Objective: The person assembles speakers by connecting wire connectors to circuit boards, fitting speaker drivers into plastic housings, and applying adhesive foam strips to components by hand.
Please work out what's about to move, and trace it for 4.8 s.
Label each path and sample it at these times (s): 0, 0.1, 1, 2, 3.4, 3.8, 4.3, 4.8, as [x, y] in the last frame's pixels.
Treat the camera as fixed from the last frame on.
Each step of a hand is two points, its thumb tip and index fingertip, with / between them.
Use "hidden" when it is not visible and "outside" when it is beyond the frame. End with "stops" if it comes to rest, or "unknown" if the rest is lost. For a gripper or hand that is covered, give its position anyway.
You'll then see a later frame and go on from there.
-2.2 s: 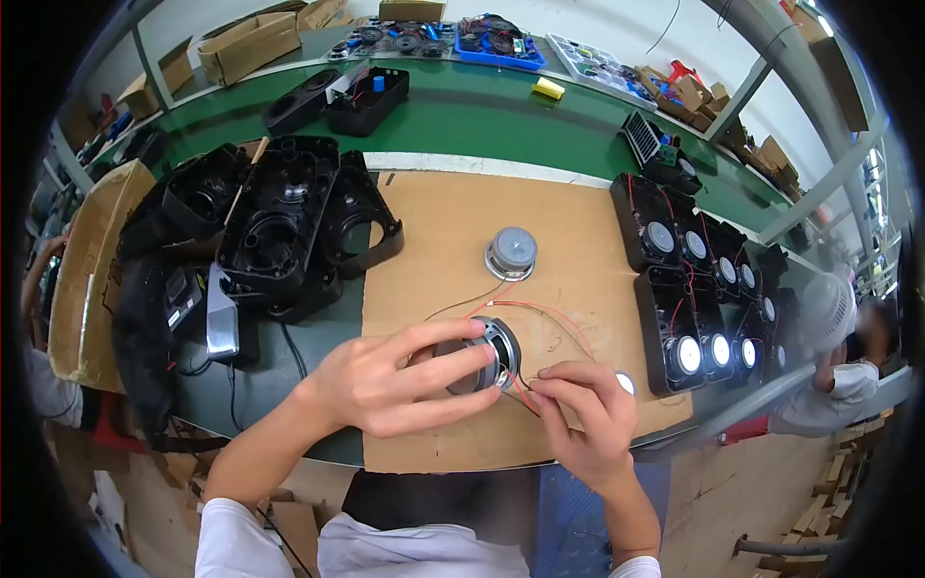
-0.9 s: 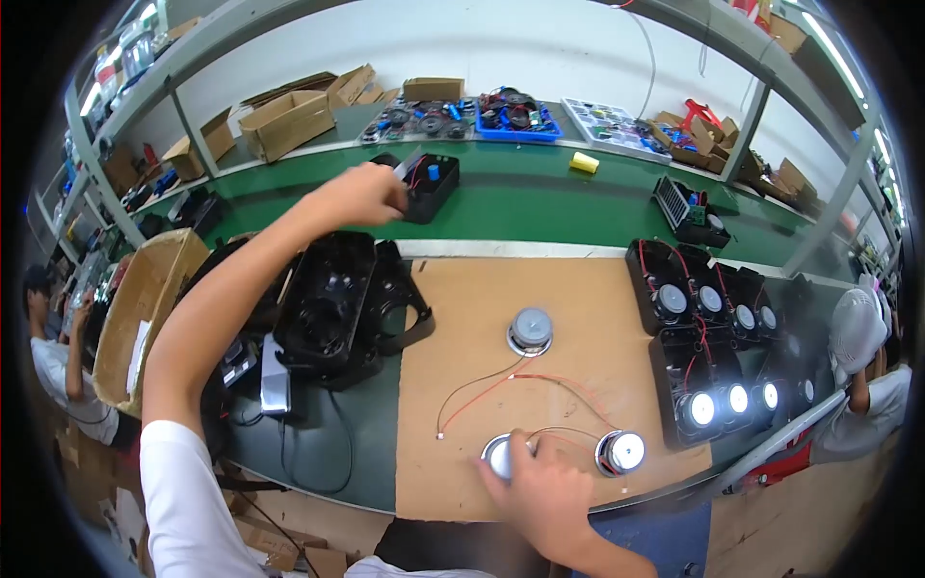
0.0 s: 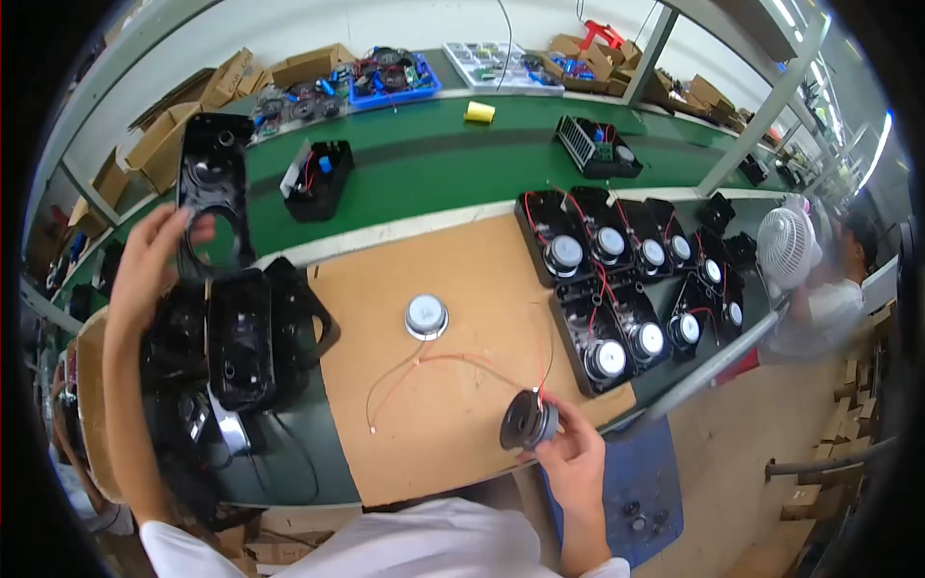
round silver speaker driver with wires: [529, 420] [529, 427] [451, 454] [425, 450] hidden hidden [442, 448] [442, 448]
black front housing with speaker hole: [215, 195] [271, 280] [414, 416] [413, 414] [436, 419] stops
black rear housing with solar panel and battery: [318, 179] [318, 179] [318, 179] [318, 179] [384, 179] [367, 289] [365, 306] [365, 306]
left hand: [186, 213]/[199, 212] [249, 336]/[251, 324] [442, 486]/[405, 427] [443, 484]/[404, 428] [378, 215]/[369, 210] [365, 365]/[356, 362] [357, 342]/[338, 350] [362, 361]/[336, 322]
right hand: [527, 445]/[543, 395] [527, 457]/[543, 402] [429, 473]/[443, 429] [411, 435]/[416, 385] [403, 432]/[416, 413] [405, 405]/[412, 394] [406, 376]/[408, 367] [399, 353]/[392, 352]

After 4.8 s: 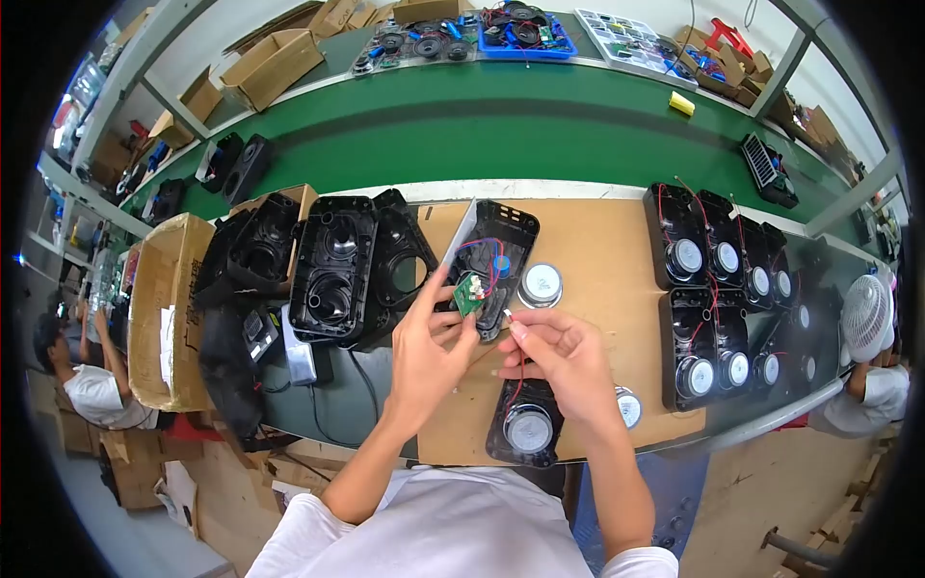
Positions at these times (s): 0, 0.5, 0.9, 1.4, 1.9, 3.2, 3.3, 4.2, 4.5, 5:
round silver speaker driver with wires: [528, 429] [528, 429] [528, 429] [528, 429] [528, 429] [564, 165] [556, 153] [582, 139] stops
black front housing with speaker hole: [530, 405] [530, 405] [530, 405] [530, 405] [530, 405] [560, 151] [555, 141] [580, 132] stops
black rear housing with solar panel and battery: [491, 260] [491, 260] [491, 260] [491, 260] [491, 260] [477, 134] [479, 122] [515, 124] stops
small green circuit board: [470, 293] [466, 300] [469, 302] [466, 302] [468, 307] hidden hidden [502, 129] stops
round silver speaker driver with wires: [541, 285] [541, 285] [541, 285] [541, 285] [541, 285] [541, 285] [541, 285] [538, 278] [639, 297] [598, 437]
black front housing with speaker hole: [249, 166] [249, 166] [249, 166] [249, 166] [249, 166] [249, 166] [249, 166] [313, 125] [298, 94] [481, 416]
left hand: [470, 320]/[452, 272] [467, 329]/[463, 287] [468, 332]/[463, 294] [464, 328]/[464, 299] [461, 331]/[464, 309] [488, 172]/[482, 150] [488, 161]/[486, 139] [307, 157]/[297, 123] [279, 103]/[290, 90] [465, 423]/[459, 377]
right hand: [518, 323]/[507, 319] [489, 303]/[488, 307] [489, 300]/[481, 312] [479, 301]/[476, 316] [479, 304]/[474, 313] [560, 204]/[573, 185] [551, 188]/[561, 170] [551, 291]/[539, 258] [642, 306]/[651, 263] [600, 457]/[612, 405]

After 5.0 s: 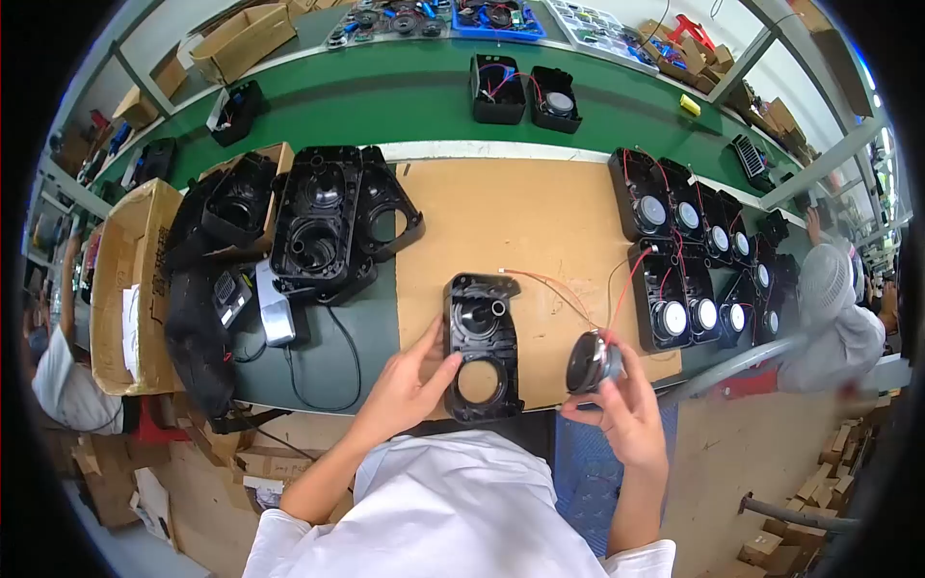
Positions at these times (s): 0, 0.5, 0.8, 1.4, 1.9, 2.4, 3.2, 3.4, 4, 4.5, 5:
round silver speaker driver with wires: [594, 364] [489, 378] [490, 378] [492, 379] [490, 374] stops
black rear housing with solar panel and battery: [236, 111] [236, 111] [236, 111] [236, 111] [236, 111] [265, 93] [489, 111] [529, 175] [519, 184] stops
small green circuit board: hidden hidden hidden hidden hidden hidden hidden hidden [483, 201] [476, 185] [471, 218]
left hand: [458, 365]/[446, 322] [466, 412]/[442, 333] [462, 409]/[442, 336] [459, 406]/[443, 338] [433, 425]/[417, 357] [277, 129]/[266, 107] [460, 183]/[459, 150] [495, 247]/[488, 219] [481, 185]/[455, 183] [477, 198]/[459, 191] [473, 237]/[463, 211]
right hand: [601, 380]/[602, 334] [468, 397]/[484, 351] [466, 393]/[484, 350] [478, 402]/[483, 358] [472, 403]/[490, 355] [438, 285]/[454, 277] [466, 319]/[465, 294] [482, 297]/[478, 269] [507, 301]/[492, 319] [533, 261]/[507, 284] [505, 268]/[493, 277]

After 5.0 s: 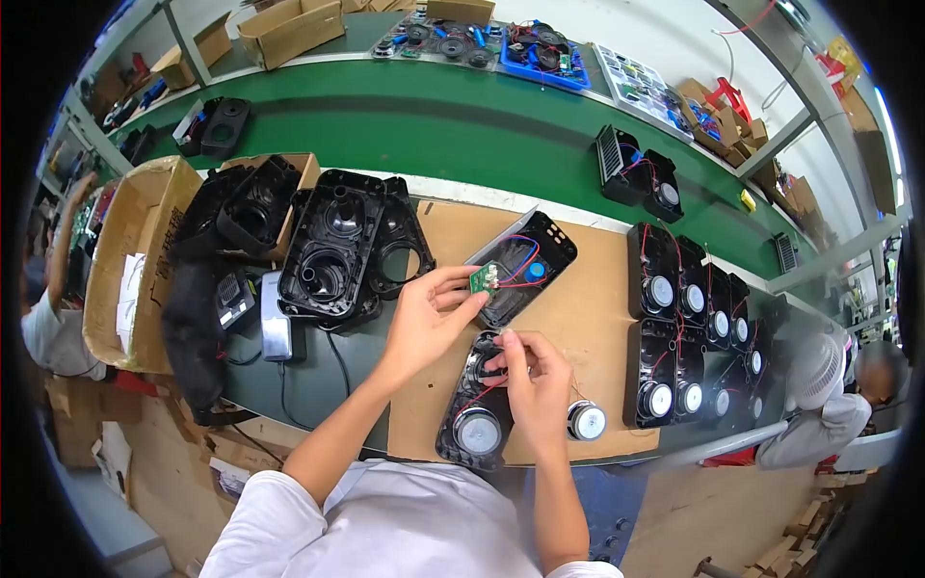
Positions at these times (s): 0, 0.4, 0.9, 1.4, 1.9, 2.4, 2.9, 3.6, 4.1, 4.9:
round silver speaker driver with wires: [477, 431] [477, 431] [477, 431] [477, 431] [477, 431] [477, 431] [477, 431] [477, 431] [477, 431] [563, 321]
black front housing with speaker hole: [483, 402] [483, 402] [483, 402] [483, 402] [483, 402] [483, 402] [483, 402] [483, 402] [483, 402] [574, 297]
black rear housing with solar panel and battery: [525, 266] [513, 258] [493, 248] [493, 247] [493, 247] [493, 247] [493, 247] [493, 247] [493, 247] [492, 198]
left hand: [483, 300]/[478, 270] [478, 300]/[478, 270] [463, 302]/[469, 270] [463, 305]/[471, 271] [463, 303]/[471, 269] [460, 301]/[470, 270] [457, 299]/[468, 269] [461, 299]/[469, 272] [463, 302]/[470, 270] [473, 233]/[496, 191]
right hand: [508, 338]/[495, 342] [505, 314]/[487, 325] [498, 283]/[477, 297] [490, 284]/[471, 296] [492, 284]/[473, 294] [489, 282]/[472, 296] [484, 278]/[470, 298] [486, 279]/[471, 299] [472, 292]/[466, 309] [551, 371]/[568, 359]

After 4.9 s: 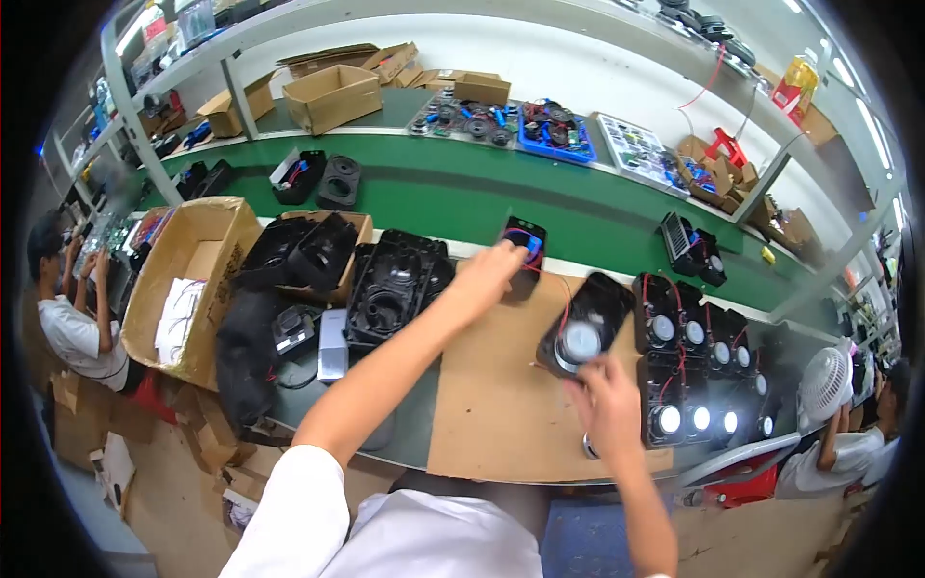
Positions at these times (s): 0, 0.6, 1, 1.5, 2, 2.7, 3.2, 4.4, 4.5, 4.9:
round silver speaker driver with wires: [578, 342] [549, 215] [527, 211] stops
black front housing with speaker hole: [585, 325] [545, 207] [523, 205] stops
black rear housing with solar panel and battery: [520, 254] [496, 183] [470, 191] stops
black front housing with speaker hole: [322, 250] [322, 250] [322, 250] [326, 212] [482, 425] [464, 393] [469, 365] stops
black plastic speaker housing shell: [275, 250] [275, 250] [282, 247] [255, 236] [401, 418] [382, 379] stops
black plastic speaker housing shell: hidden hidden hidden [276, 255] [276, 255] [302, 245] [353, 398] [402, 396] stops
black foam strip: hidden hidden hidden hidden hidden hidden [273, 241] [307, 242] [300, 231] [278, 204]
left hand: [504, 285]/[522, 250] [485, 219]/[495, 181] [276, 284]/[271, 243] [235, 292]/[227, 270] [382, 476]/[383, 465] [315, 272]/[296, 259] [372, 480]/[360, 461] [292, 250]/[300, 234] [280, 235]/[287, 222] [266, 203]/[271, 189]
right hand: [571, 387]/[584, 375] [560, 246]/[565, 231] [379, 273]/[398, 245] [313, 255]/[328, 228] [481, 488]/[471, 475] [440, 463]/[458, 430] [477, 454]/[514, 392] [460, 404]/[503, 366] [453, 408]/[496, 370] [464, 406]/[492, 367]

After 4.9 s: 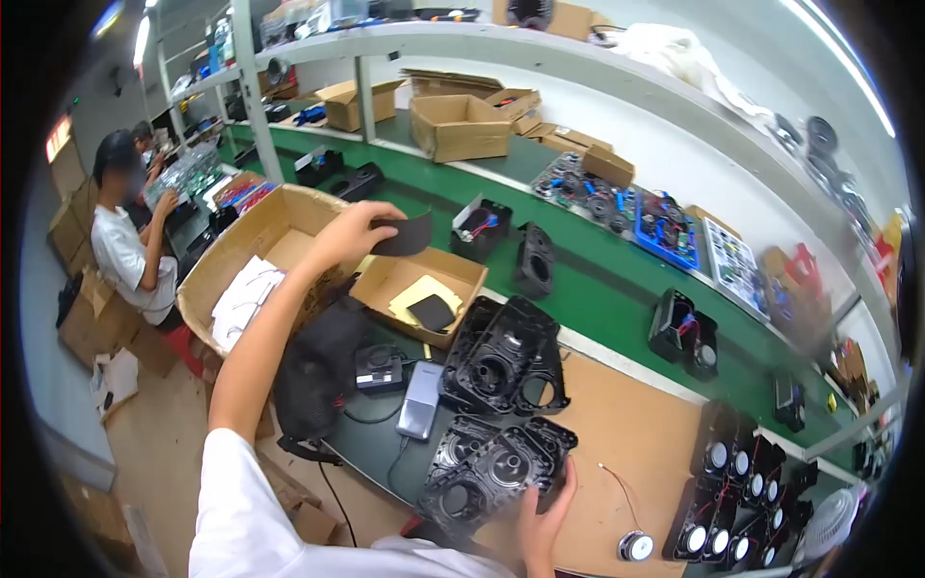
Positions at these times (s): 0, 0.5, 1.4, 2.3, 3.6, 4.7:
black front housing with speaker hole: [548, 445] [548, 445] [540, 456] [457, 268] [484, 329] [484, 329]
black plastic speaker housing shell: [460, 445] [460, 445] [460, 445] [403, 251] [478, 347] [478, 347]
black plastic speaker housing shell: [494, 475] [530, 480] [490, 473] [417, 275] [455, 307] [455, 307]
black foam strip: [402, 234] [605, 534] [550, 524] [460, 338] [608, 486] [600, 487]
left hand: [392, 231]/[400, 218] [552, 521]/[569, 505] [442, 500]/[404, 462] [371, 290]/[364, 290] [591, 471]/[597, 466] [594, 476]/[600, 473]
right hand: [535, 492]/[573, 463] [621, 509]/[621, 494] [541, 477]/[556, 484] [477, 276]/[492, 280] [609, 482]/[620, 470] [602, 479]/[612, 472]

